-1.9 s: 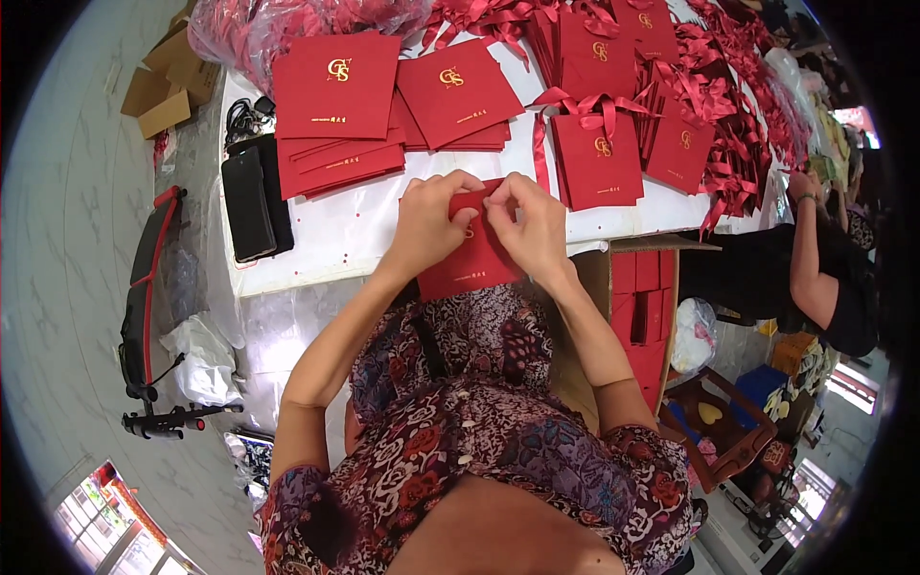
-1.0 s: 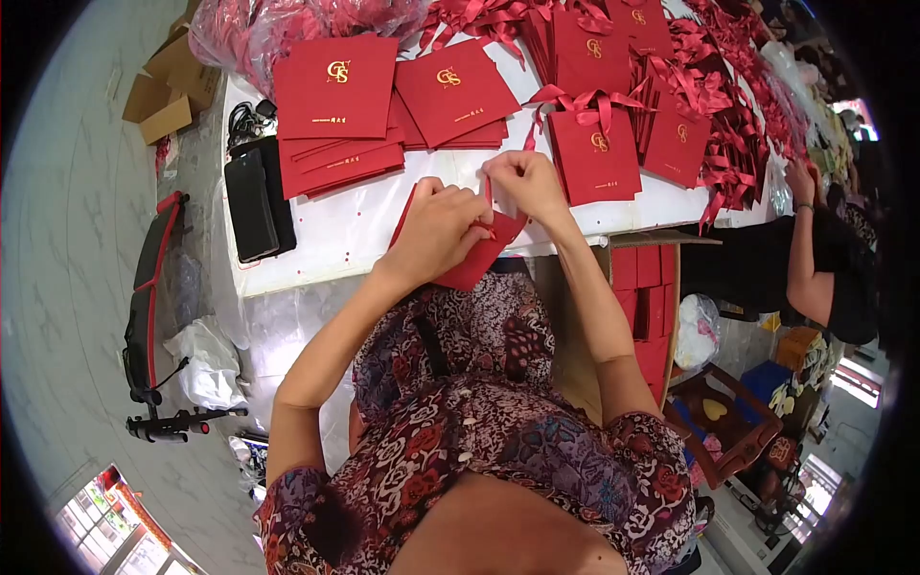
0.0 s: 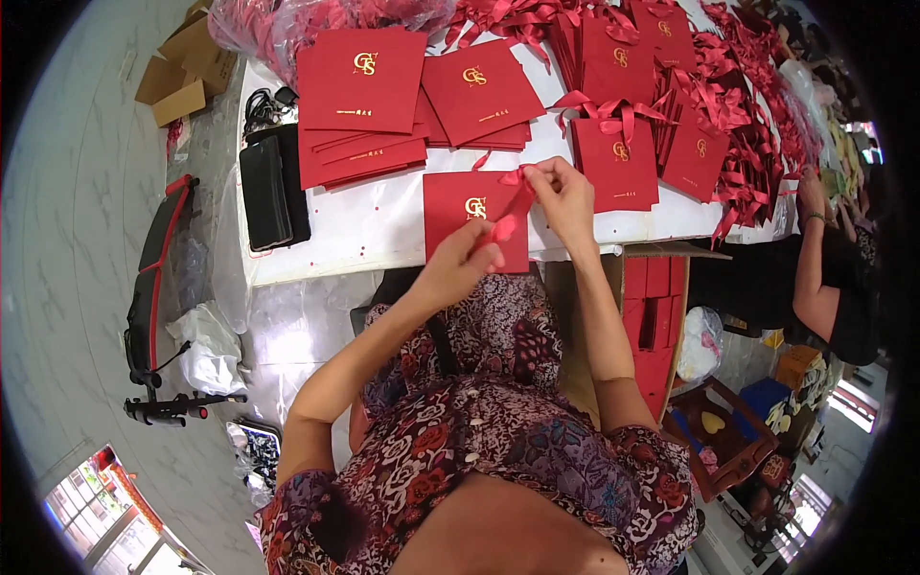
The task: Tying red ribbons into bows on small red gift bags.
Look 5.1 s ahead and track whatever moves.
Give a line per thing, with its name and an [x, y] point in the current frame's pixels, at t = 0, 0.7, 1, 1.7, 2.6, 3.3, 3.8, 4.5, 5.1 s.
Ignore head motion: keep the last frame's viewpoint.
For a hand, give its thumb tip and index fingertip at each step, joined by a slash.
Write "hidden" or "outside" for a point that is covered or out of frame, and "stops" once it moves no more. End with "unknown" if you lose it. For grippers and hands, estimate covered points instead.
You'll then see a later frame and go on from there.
red gift bag with gold logo: [476, 223] [476, 223] [476, 225] [495, 236] [492, 243] [484, 258] [486, 258] [471, 209] [458, 231]
red satin ribbon: [509, 208] [512, 186] [518, 179] [471, 196] [487, 238] [491, 237] [494, 241] [511, 197] [483, 148]
left hand: [491, 241]/[497, 233] [451, 216]/[477, 214] [462, 217]/[440, 174] [460, 202]/[462, 193] [477, 209]/[469, 200] [466, 201]/[455, 196] [478, 176]/[467, 177] [461, 236]/[451, 199] [475, 273]/[486, 220]
right hand: [525, 171]/[531, 174] [467, 226]/[466, 215] [478, 199]/[484, 192] [476, 206]/[486, 205] [489, 189]/[490, 190] [496, 162]/[506, 164] [490, 176]/[495, 178] [541, 136]/[532, 137] [504, 43]/[510, 39]

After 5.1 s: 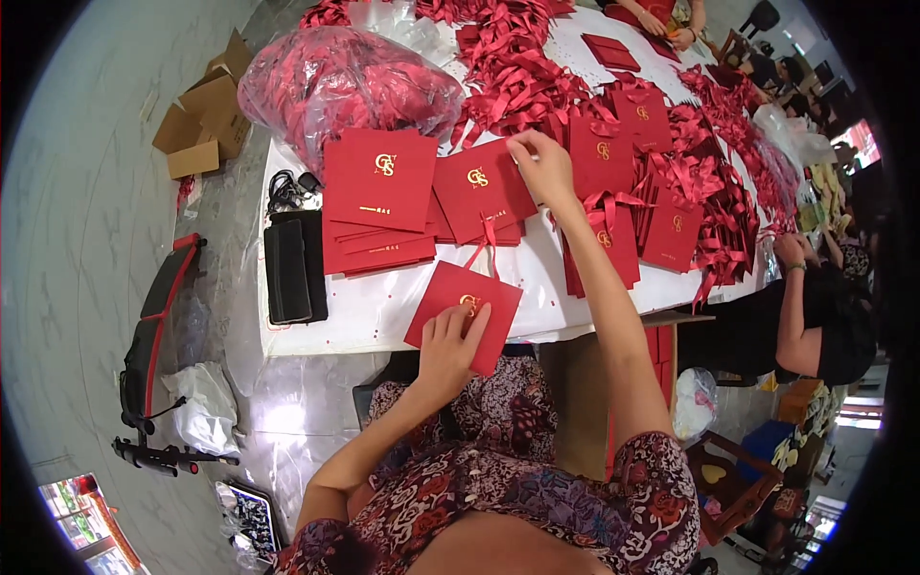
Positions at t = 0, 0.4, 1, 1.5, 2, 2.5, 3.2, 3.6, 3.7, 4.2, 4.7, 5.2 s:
red gift bag with gold logo: [463, 316] [474, 318] [472, 304] [472, 304] [472, 304] [477, 307] [482, 320] [478, 326] [476, 326] [473, 323] [473, 314] [469, 321]
red satin ribbon: [487, 244] [488, 248] [486, 238] [486, 238] [486, 238] [486, 238] [490, 241] [486, 244] [492, 244] [497, 247] [508, 260] [506, 259]
red satin ribbon: hidden [467, 134] [462, 228] [466, 279] [490, 318] [488, 269] [489, 275] [478, 271] [487, 272] [491, 286] [502, 300] [496, 269]
left hand: [477, 354]/[488, 307] [491, 363]/[496, 307] [459, 267]/[486, 276] [486, 292]/[494, 293] [460, 278]/[466, 279] [484, 278]/[476, 259] [489, 281]/[490, 273] [486, 282]/[489, 279] [486, 281]/[487, 278] [491, 289]/[490, 279] [496, 301]/[505, 291] [495, 287]/[493, 281]
right hand: [505, 146]/[510, 141] [466, 145]/[481, 140] [474, 306]/[476, 297] [493, 292]/[494, 284] [541, 276]/[538, 275] [504, 277]/[510, 272] [508, 280]/[512, 277] [498, 290]/[502, 283] [496, 291]/[502, 282] [505, 285]/[506, 277] [503, 267]/[505, 275] [502, 270]/[500, 266]

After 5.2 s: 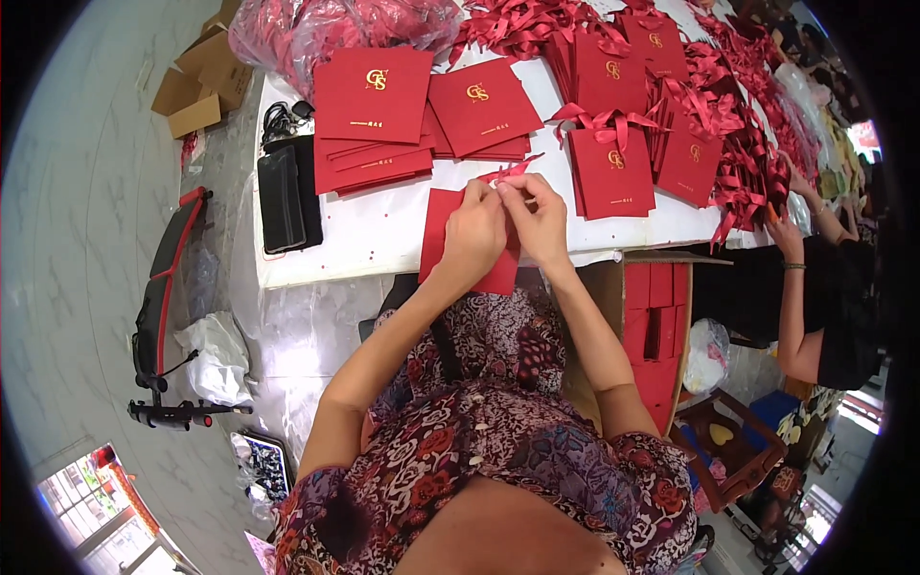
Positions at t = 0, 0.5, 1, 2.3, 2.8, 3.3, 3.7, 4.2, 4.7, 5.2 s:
red gift bag with gold logo: [470, 241] [483, 247] [488, 253] [501, 260] [496, 253] [491, 253] [493, 253] [491, 261] [496, 254] [518, 229]
red satin ribbon: [509, 171] [509, 174] [511, 178] [506, 182] [504, 178] [519, 175] [492, 188] [495, 181] [523, 172] [535, 161]
red satin ribbon: [500, 187] [495, 251] [498, 262] [483, 236] [480, 227] [505, 280] [499, 259] [497, 262] [502, 262] [527, 228]
left hand: [499, 206]/[498, 200] [459, 225]/[456, 193] [462, 217]/[465, 209] [465, 228]/[467, 223] [474, 221]/[464, 213] [482, 227]/[481, 220] [477, 221]/[469, 215] [477, 192]/[461, 189] [495, 194]/[489, 191] [505, 228]/[496, 198]
right hand: [506, 187]/[504, 184] [491, 213]/[494, 210] [486, 219]/[495, 219] [487, 240]/[498, 239] [479, 230]/[487, 223] [483, 213]/[480, 220] [482, 175]/[482, 182] [506, 191]/[522, 191] [502, 187]/[500, 181] [541, 143]/[536, 140]

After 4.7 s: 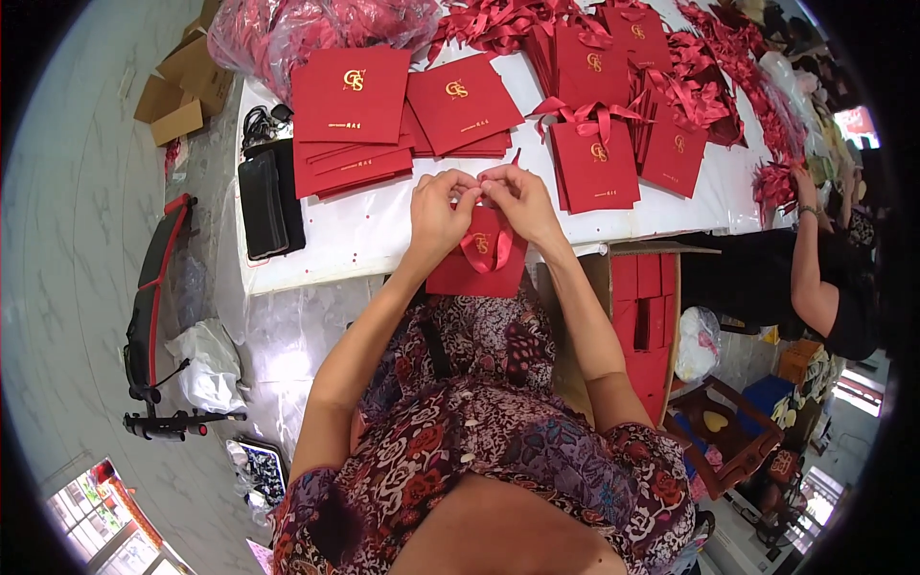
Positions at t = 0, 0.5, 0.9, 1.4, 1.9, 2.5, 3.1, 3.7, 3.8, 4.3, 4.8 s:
red gift bag with gold logo: [479, 252] [499, 226] [506, 214] [652, 152] [598, 158] stops
red gift bag with gold logo: [463, 103] [463, 103] [463, 103] [463, 103] [464, 125] [473, 203] [473, 203] [467, 210] [466, 220] stops
red satin ribbon: [503, 168] [511, 158] [510, 146] hidden hidden hidden hidden hidden hidden hidden hidden
red satin ribbon: [486, 259] [508, 225] [518, 168] [642, 105] [593, 129] stops
bunch of red ribbons: [483, 23] [483, 23] [483, 23] [483, 23] [483, 23] [493, 18] [491, 14] [498, 72] stops
left hand: [475, 191]/[470, 188] [486, 225]/[477, 196] [497, 209]/[487, 183] [524, 166]/[508, 134] [471, 179]/[485, 141] [478, 253]/[491, 219] [479, 254]/[492, 219] [469, 264]/[484, 229] [462, 273]/[480, 239] [468, 279]/[478, 248] [468, 215]/[454, 175]
right hand: [482, 184]/[480, 179] [520, 138]/[515, 136] [568, 142]/[581, 125] [647, 169]/[664, 154] [567, 160]/[582, 139] [494, 40]/[484, 19] [495, 34]/[484, 21] [523, 104]/[517, 80] [518, 129]/[512, 102] [470, 128]/[472, 116] [450, 125]/[458, 115]

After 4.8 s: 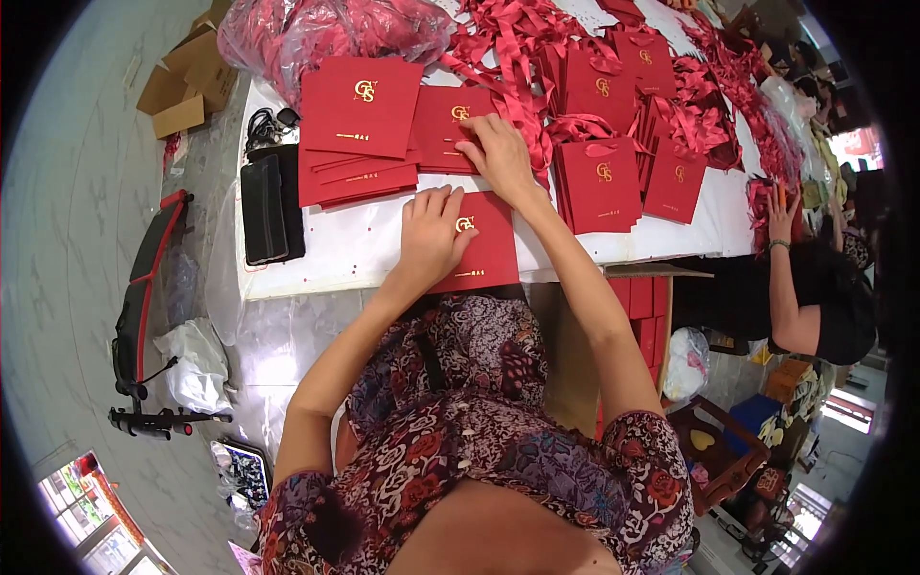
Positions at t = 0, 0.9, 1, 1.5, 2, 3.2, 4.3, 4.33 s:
red gift bag with gold logo: [467, 241] [472, 253] [473, 253] [467, 257] [459, 268] [453, 262] [460, 255] [460, 255]
red satin ribbon: [471, 144] [538, 252] [512, 227] [495, 226] [481, 228] [499, 256] [482, 205] [481, 205]
left hand: [473, 231]/[462, 190] [474, 234]/[465, 204] [475, 234]/[467, 206] [473, 232]/[477, 208] [469, 240]/[469, 220] [465, 224]/[452, 213] [435, 231]/[426, 214] [427, 230]/[416, 208]
right hand: [462, 140]/[470, 131] [507, 228]/[507, 221] [497, 222]/[501, 215] [492, 222]/[501, 219] [481, 228]/[487, 220] [533, 227]/[547, 234] [462, 226]/[462, 220] [461, 227]/[462, 222]

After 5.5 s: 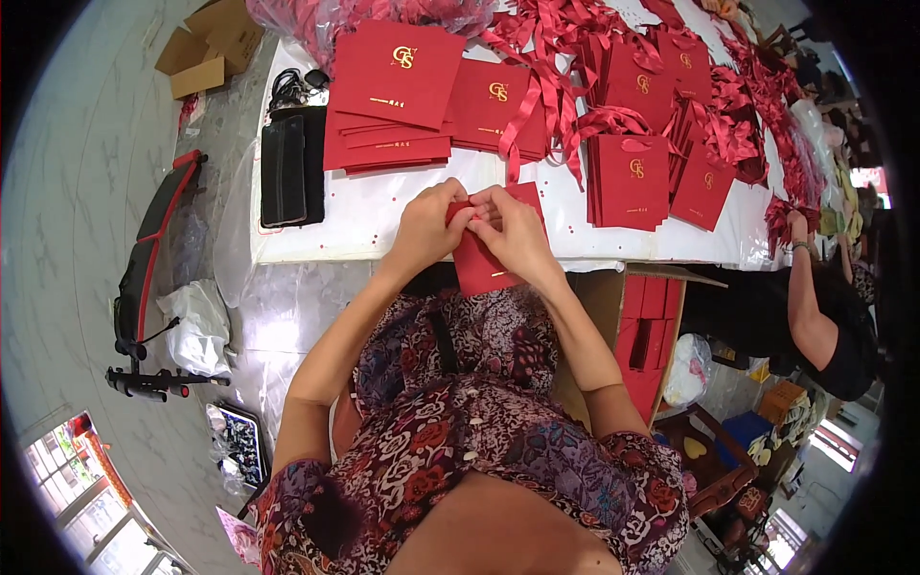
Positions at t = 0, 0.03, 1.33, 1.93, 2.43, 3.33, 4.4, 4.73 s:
red gift bag with gold logo: [497, 240] [498, 240] [493, 259] [493, 258] [480, 230] [460, 235] [471, 238] [471, 238]
red satin ribbon: [479, 214] [479, 214] [502, 250] [507, 254] [519, 227] [475, 167] [484, 159] [484, 159]
red satin ribbon: [517, 122] [517, 122] [517, 122] [517, 122] [517, 122] [528, 141] [480, 223] [488, 229]
left hand: [466, 210]/[459, 203] [466, 210]/[458, 203] [489, 199]/[474, 189] [504, 196]/[500, 188] [456, 231]/[447, 190] [474, 278]/[489, 233] [479, 200]/[495, 195] [488, 210]/[502, 194]
right hand: [473, 214]/[479, 210] [474, 215]/[479, 210] [526, 176]/[541, 182] [510, 184]/[508, 187] [548, 163]/[540, 168] [520, 169]/[526, 165] [554, 164]/[560, 160] [494, 205]/[496, 202]

